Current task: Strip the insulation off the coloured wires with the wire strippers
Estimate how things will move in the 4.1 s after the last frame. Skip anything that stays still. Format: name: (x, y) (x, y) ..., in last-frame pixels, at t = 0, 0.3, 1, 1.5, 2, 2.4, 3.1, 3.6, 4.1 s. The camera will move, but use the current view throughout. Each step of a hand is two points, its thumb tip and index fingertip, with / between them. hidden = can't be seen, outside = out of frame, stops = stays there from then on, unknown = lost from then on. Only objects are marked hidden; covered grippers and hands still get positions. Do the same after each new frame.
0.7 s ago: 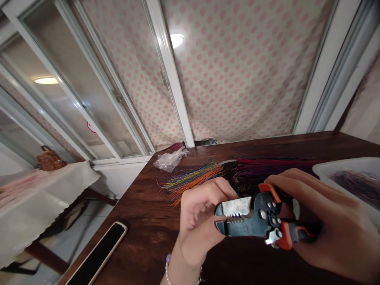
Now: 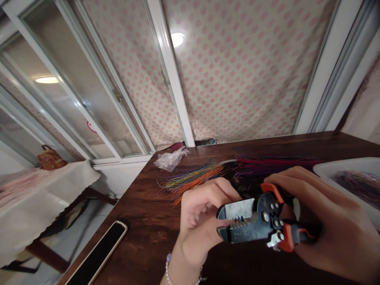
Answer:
right hand: (287, 210)/(264, 186) (279, 211)/(261, 188) (278, 211)/(261, 188) (278, 207)/(260, 188) (284, 212)/(262, 192) (279, 211)/(260, 189) (282, 211)/(263, 192) stops

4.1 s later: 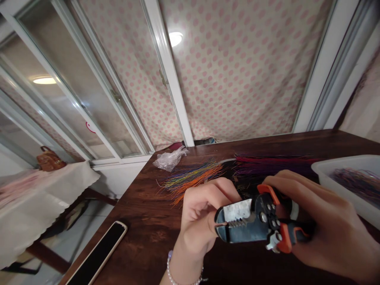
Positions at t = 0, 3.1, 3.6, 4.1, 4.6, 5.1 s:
orange and black wire strippers: (268, 218) (317, 147) (291, 167) (269, 184) (250, 198) (254, 210)
thin blue wire: hidden hidden hidden (251, 196) (223, 184) (221, 201)
left hand: (230, 231)/(221, 227) (263, 207)/(276, 229) (249, 204)/(259, 221) (238, 191)/(249, 208) (217, 193)/(222, 198) (218, 212)/(218, 220)
right hand: (280, 210)/(261, 191) (294, 192)/(269, 184) unknown

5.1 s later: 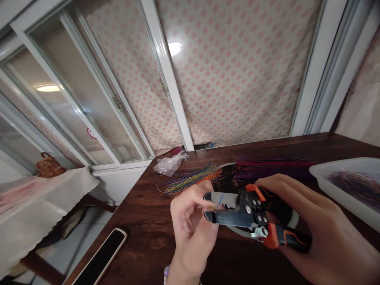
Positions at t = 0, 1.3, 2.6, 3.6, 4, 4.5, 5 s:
orange and black wire strippers: (253, 212) (259, 219) (263, 176) (258, 179) (258, 178) (253, 188) (253, 181)
thin blue wire: (220, 202) (222, 210) (206, 263) (165, 248) (172, 238) (216, 229) (198, 199)
left hand: (217, 212)/(218, 220) (218, 218)/(208, 226) (210, 219)/(253, 214) (140, 198)/(159, 145) (139, 188)/(152, 145) (209, 179)/(235, 204) (217, 197)/(237, 225)
right hand: (278, 227)/(253, 189) (280, 218)/(261, 195) (279, 192)/(266, 172) (277, 193)/(264, 175) (277, 195)/(264, 175) (280, 200)/(262, 182) (272, 200)/(256, 183)

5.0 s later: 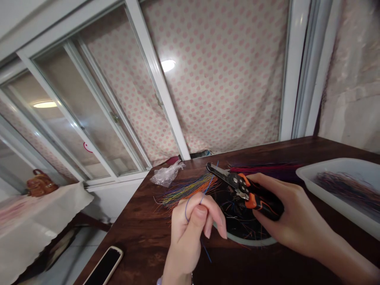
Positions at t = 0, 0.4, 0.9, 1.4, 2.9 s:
orange and black wire strippers: (240, 188) (232, 193) (235, 183) (222, 206) (210, 244)
thin blue wire: (187, 207) (179, 226) (175, 217) (166, 203) (165, 197)
left hand: (202, 204)/(222, 228) (197, 218)/(215, 227) (175, 224)/(173, 257) (167, 199)/(167, 233) (182, 184)/(186, 207)
right hand: (257, 204)/(242, 190) (245, 212)/(238, 209) (254, 192)/(249, 182) (241, 217)/(230, 202) (205, 174)/(203, 180)

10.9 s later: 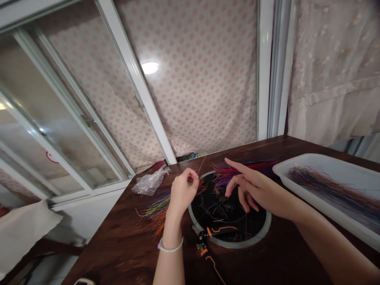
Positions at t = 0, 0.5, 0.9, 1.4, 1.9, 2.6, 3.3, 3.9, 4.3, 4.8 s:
thin orange wire: (200, 167) (222, 188) hidden hidden hidden (235, 198) (226, 187) (232, 202) (234, 204) (224, 186)
thin purple wire: hidden (242, 169) (274, 216) (273, 219) (274, 216) (286, 223) (277, 213) (281, 215) (246, 210) (237, 186)
left hand: (196, 179)/(198, 180) (215, 191)/(221, 193) (221, 188)/(228, 176) (226, 203)/(237, 182) (222, 198)/(232, 183) (228, 199)/(239, 209) (214, 188)/(226, 192) (209, 198)/(227, 199) (221, 197)/(230, 200) (215, 186)/(214, 179)
right hand: (230, 176)/(220, 171) (241, 172)/(232, 156) (236, 176)/(231, 176) (233, 185)/(232, 190) (244, 183)/(235, 187) (246, 185)/(242, 194) (243, 182)/(236, 189) (255, 206)/(247, 220) (243, 217)/(242, 216) (243, 190)/(240, 195)

